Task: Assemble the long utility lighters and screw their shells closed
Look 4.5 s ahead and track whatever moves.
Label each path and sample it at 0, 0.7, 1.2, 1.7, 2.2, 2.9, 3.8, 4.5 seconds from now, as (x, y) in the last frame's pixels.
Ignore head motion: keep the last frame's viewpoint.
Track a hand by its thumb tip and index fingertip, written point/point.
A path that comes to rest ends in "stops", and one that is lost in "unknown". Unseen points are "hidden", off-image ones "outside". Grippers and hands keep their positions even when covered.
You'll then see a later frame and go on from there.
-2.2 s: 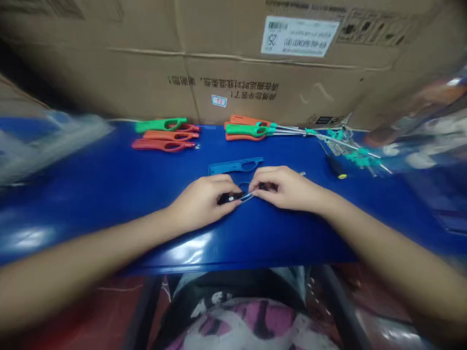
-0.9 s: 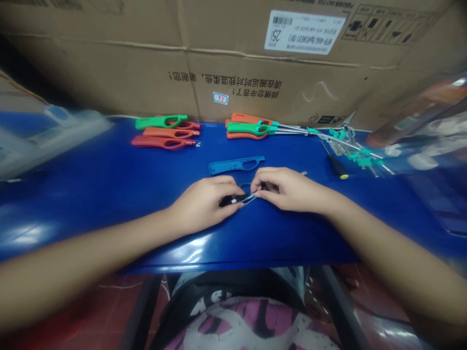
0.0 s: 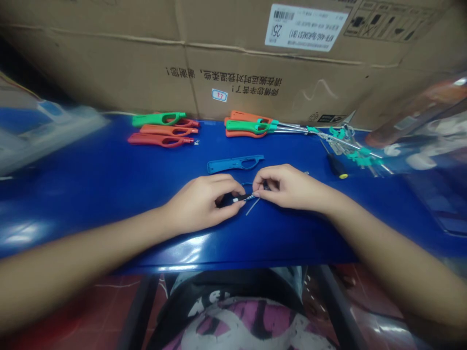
open blue lighter shell with metal nozzle: (246, 193) (246, 194) (245, 194) (246, 194) (245, 194) (246, 195) (248, 198) (249, 203)
small black igniter with white wires: (232, 199) (234, 195) (235, 193) (235, 191) (235, 191) (235, 193) (244, 193) (248, 198)
left hand: (240, 204)/(245, 198) (241, 197)/(243, 195) (240, 195)/(244, 193) (238, 193)/(243, 189) (239, 192)/(242, 189) (240, 197)/(243, 193) (238, 197)/(248, 193) (243, 202)/(247, 201)

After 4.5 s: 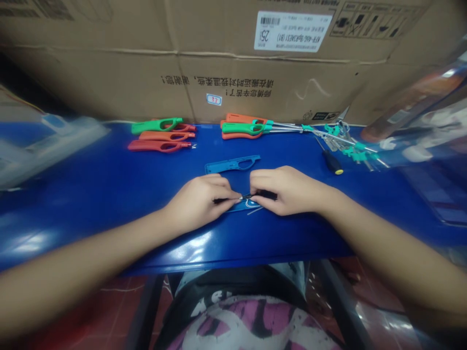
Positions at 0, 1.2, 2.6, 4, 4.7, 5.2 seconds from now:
open blue lighter shell with metal nozzle: (246, 202) (248, 203) (249, 204) (246, 194) (245, 191) (243, 189)
small black igniter with white wires: (244, 197) (250, 196) (252, 198) (239, 191) (235, 195) (232, 196)
left hand: (239, 201)/(244, 201) (242, 212)/(249, 196) (243, 212)/(253, 201) (237, 205)/(245, 189) (239, 200)/(241, 189) (232, 198)/(238, 193)
right hand: (258, 199)/(257, 199) (261, 199)/(264, 203) (264, 200)/(265, 206) (272, 200)/(268, 200) (263, 202)/(258, 203) (256, 193)/(250, 193)

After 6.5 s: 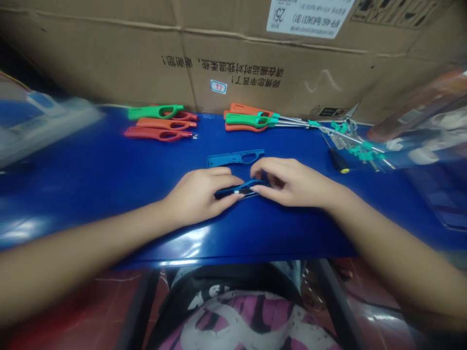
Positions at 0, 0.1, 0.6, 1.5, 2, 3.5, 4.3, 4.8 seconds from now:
small black igniter with white wires: (238, 192) (239, 193) (239, 196) (238, 187) (237, 182) (240, 179) (240, 180) (242, 183)
left hand: (241, 195)/(244, 189) (241, 195)/(245, 188) (241, 198)/(249, 191) (239, 189)/(247, 186) (237, 184)/(241, 182) (240, 186)/(246, 175) (240, 189)/(245, 176) (242, 192)/(249, 178)
right hand: (256, 192)/(255, 182) (248, 200)/(249, 183) (248, 196)/(261, 192) (257, 183)/(250, 175) (279, 183)/(273, 180) (269, 185)/(272, 186) (274, 183)/(272, 182) (274, 188)/(274, 190)

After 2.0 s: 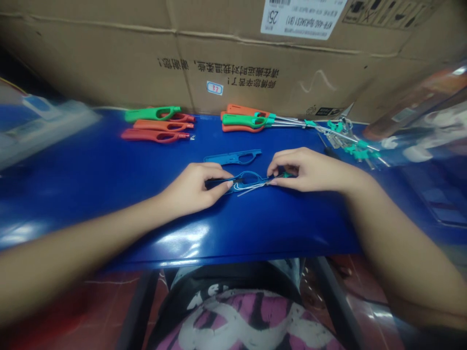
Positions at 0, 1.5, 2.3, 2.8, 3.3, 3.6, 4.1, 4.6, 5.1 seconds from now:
left hand: (234, 184)/(238, 181) (237, 186)/(243, 174) (237, 189)/(242, 176) (239, 192)/(246, 177) (237, 188)/(242, 174) (236, 188)/(242, 176) (238, 190)/(245, 179) (238, 191)/(246, 178) (235, 194)/(244, 178)
right hand: (276, 182)/(270, 180) (266, 184)/(269, 185) (270, 183)/(269, 182) (271, 188)/(271, 189) (269, 178)/(267, 184) (266, 178)/(266, 183) (268, 181)/(271, 188) (271, 183)/(275, 191) (267, 191)/(267, 190)

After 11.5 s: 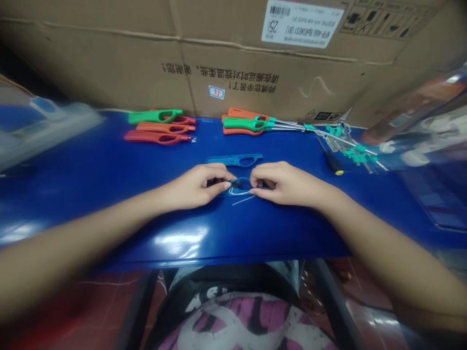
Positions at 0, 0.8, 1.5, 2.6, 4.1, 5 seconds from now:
left hand: (234, 185)/(240, 186) (231, 193)/(242, 186) (230, 197)/(245, 186) (228, 197)/(240, 186) (234, 195)/(236, 186) (234, 182)/(240, 179)
right hand: (256, 190)/(258, 191) (258, 191)/(259, 191) (256, 193)/(260, 193) (254, 195)/(258, 194) (243, 187)/(244, 188) (241, 188)/(243, 192)

